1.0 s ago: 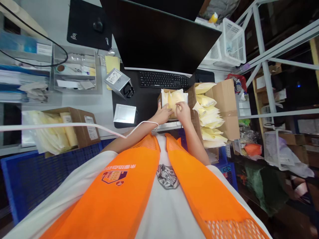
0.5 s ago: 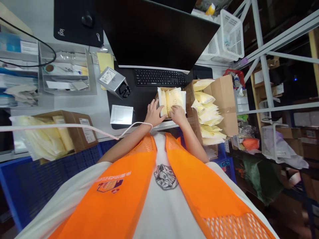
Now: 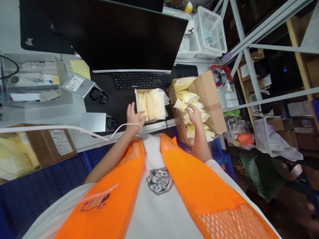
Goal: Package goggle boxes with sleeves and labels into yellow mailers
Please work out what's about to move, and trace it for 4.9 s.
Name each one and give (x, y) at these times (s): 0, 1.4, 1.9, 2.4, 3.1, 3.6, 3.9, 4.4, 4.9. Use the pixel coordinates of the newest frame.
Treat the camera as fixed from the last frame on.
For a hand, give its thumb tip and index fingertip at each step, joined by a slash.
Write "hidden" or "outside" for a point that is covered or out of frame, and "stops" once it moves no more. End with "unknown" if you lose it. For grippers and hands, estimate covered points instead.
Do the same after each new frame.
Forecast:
large cardboard box of yellow sheets: (197, 108) (208, 109) (203, 111) (206, 114) (171, 130) stops
left hand: (145, 116)/(144, 112) (206, 107)/(205, 105) (210, 110)/(205, 110) (158, 109)/(156, 108) (14, 163)/outside outside/(7, 160) (11, 171)/(18, 159) (14, 167)/(3, 157) outside/(8, 161)
right hand: (188, 108)/(186, 106) (208, 117)/(207, 112) (213, 125)/(209, 126) (209, 112)/(206, 108) (109, 151)/(112, 147) (30, 181)/(33, 176) outside (23, 166)/(25, 157) (28, 165)/(26, 157)

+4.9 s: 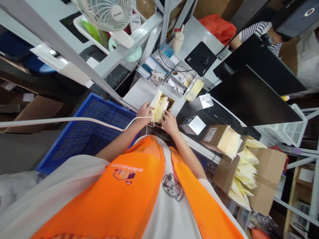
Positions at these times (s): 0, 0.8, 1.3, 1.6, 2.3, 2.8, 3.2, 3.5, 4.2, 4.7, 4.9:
white printed label: hidden hidden hidden hidden hidden hidden hidden hidden hidden (174, 117) (179, 122)
yellow label backing strip: hidden hidden hidden hidden hidden hidden hidden hidden hidden (179, 115) (185, 118)
left hand: (150, 112)/(155, 110) (156, 115)/(157, 112) (157, 115)/(157, 114) (157, 114)/(155, 114) (154, 114)/(154, 112) (149, 110)/(151, 108) (150, 111)/(154, 112) (150, 110)/(154, 110) (150, 112)/(154, 107) (162, 115)/(166, 106) (172, 127)/(174, 122)
right hand: (161, 120)/(161, 114) (157, 110)/(159, 110) (163, 110)/(162, 109) (160, 110)/(160, 108) (158, 109)/(159, 109) (164, 111)/(163, 110) (156, 109)/(154, 110) (155, 110)/(154, 111) (168, 113)/(165, 114) (184, 112)/(184, 114) (189, 114)/(190, 116)

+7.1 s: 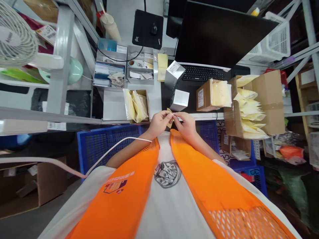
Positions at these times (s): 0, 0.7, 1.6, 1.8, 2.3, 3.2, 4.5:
white printed label: (170, 116) (174, 116) (168, 113) (168, 115) (174, 110) (197, 89) (187, 93)
yellow label backing strip: (170, 119) (172, 115) (161, 110) (164, 124) (174, 119) (166, 118) (182, 118)
left hand: (174, 113)/(173, 118) (174, 117)/(173, 120) (158, 106)/(163, 107) (154, 102)/(154, 106) (171, 105)/(171, 110) (161, 105)/(160, 105) (182, 100)/(179, 99)
right hand: (174, 117)/(172, 117) (178, 118)/(175, 116) (174, 117)/(173, 118) (174, 115)/(173, 116) (180, 109)/(179, 111) (201, 85)/(197, 86) (188, 90)/(183, 85)

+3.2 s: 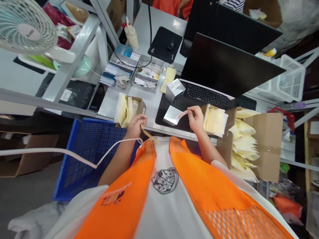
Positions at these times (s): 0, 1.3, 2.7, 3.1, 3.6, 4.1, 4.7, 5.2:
white printed label: (183, 114) (175, 115) (172, 114) (171, 116) (172, 114) (172, 113) (171, 115) (174, 114)
yellow label backing strip: (147, 133) (167, 136) (167, 134) (166, 133) (159, 134) (154, 128) (160, 120) (172, 148)
left hand: (146, 119)/(145, 118) (171, 118)/(170, 116) (165, 116)/(166, 118) (165, 116)/(166, 119) (162, 115)/(161, 120) (167, 119)/(166, 106) (173, 109)/(170, 109) (175, 133)/(175, 135)
right hand: (190, 110)/(187, 110) (177, 111)/(175, 105) (173, 108)/(173, 104) (170, 123)/(168, 107) (169, 122)/(164, 118) (170, 119)/(175, 109) (176, 107)/(174, 110) (170, 159)/(176, 144)

